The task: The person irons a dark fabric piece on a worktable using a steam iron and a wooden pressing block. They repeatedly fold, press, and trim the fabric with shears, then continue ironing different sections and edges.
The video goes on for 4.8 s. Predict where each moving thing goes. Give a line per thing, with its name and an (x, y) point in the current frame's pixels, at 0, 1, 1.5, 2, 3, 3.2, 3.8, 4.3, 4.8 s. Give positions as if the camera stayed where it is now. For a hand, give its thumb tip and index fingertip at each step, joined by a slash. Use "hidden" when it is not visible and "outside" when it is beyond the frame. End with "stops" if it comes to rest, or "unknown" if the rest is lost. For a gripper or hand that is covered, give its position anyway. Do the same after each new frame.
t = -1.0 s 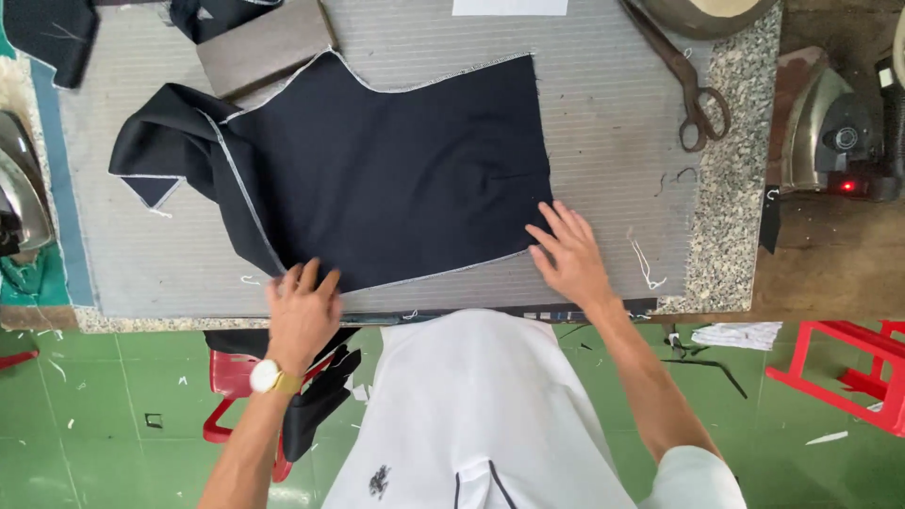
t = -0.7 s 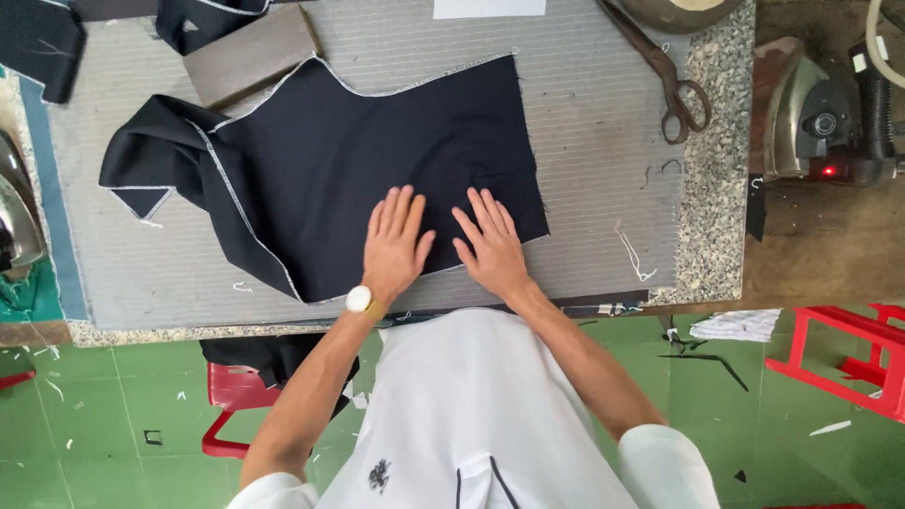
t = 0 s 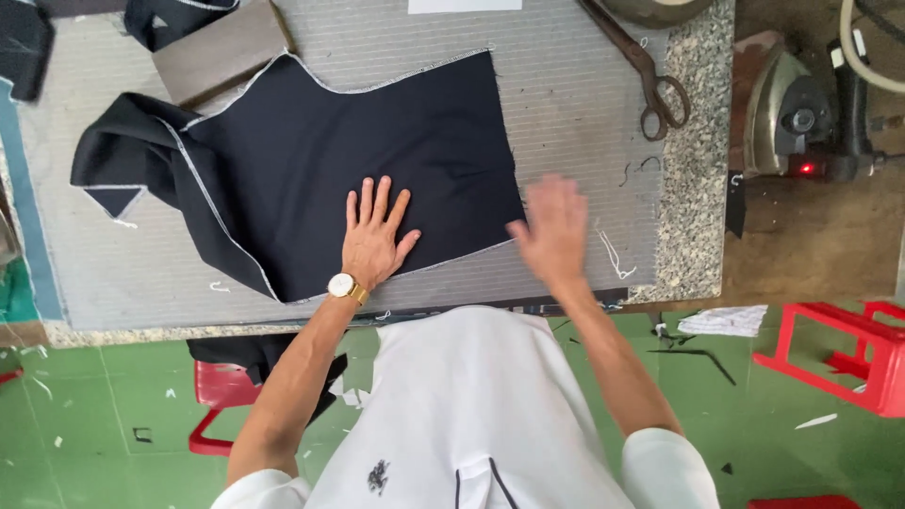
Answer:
steam iron with black handle: (803, 119) (803, 119) (803, 119) (808, 123) (583, 233) (500, 223) (499, 105) (571, 188) (478, 200)
left hand: (422, 231)/(409, 190) (425, 231)/(410, 188) (426, 229)/(412, 186) (423, 232)/(410, 193) (412, 230)/(390, 192) (394, 228)/(366, 195) (391, 227)/(365, 195) (388, 228)/(363, 196) (267, 110)/(236, 74)
right hand: (516, 223)/(534, 185) (609, 205)/(613, 174) (711, 258)/(740, 236) (814, 104)/(887, 63) (553, 233)/(574, 212) (457, 246)/(474, 216) (457, 77)/(492, 66) (541, 164)/(571, 161) (436, 225)/(454, 200)

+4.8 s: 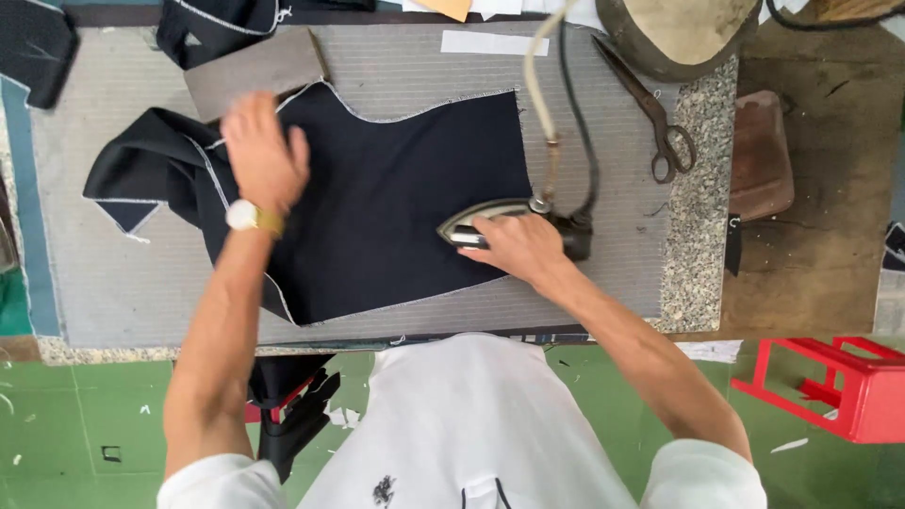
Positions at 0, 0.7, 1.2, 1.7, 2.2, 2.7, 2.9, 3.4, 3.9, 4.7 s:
steam iron with black handle: (506, 230) (491, 180) (502, 169) (606, 218) (634, 251) (798, 204) (809, 166) (788, 155) stops
wooden pressing block: (256, 72) (248, 52) (375, 225) (502, 202) (502, 201) (505, 201) (505, 202) (507, 200) (501, 206) (498, 203)
left hand: (302, 134)/(275, 98) (237, 101)/(199, 40) (357, 260)/(351, 202) (474, 234)/(479, 177) stops
right hand: (466, 252)/(484, 229) (440, 195)/(467, 176) (457, 161)/(482, 151) (574, 189)/(598, 195) (601, 234)/(621, 227) (787, 160)/(805, 189) (817, 119)/(827, 157) (803, 137)/(850, 128) (632, 158)/(628, 151) (547, 213)/(541, 210)

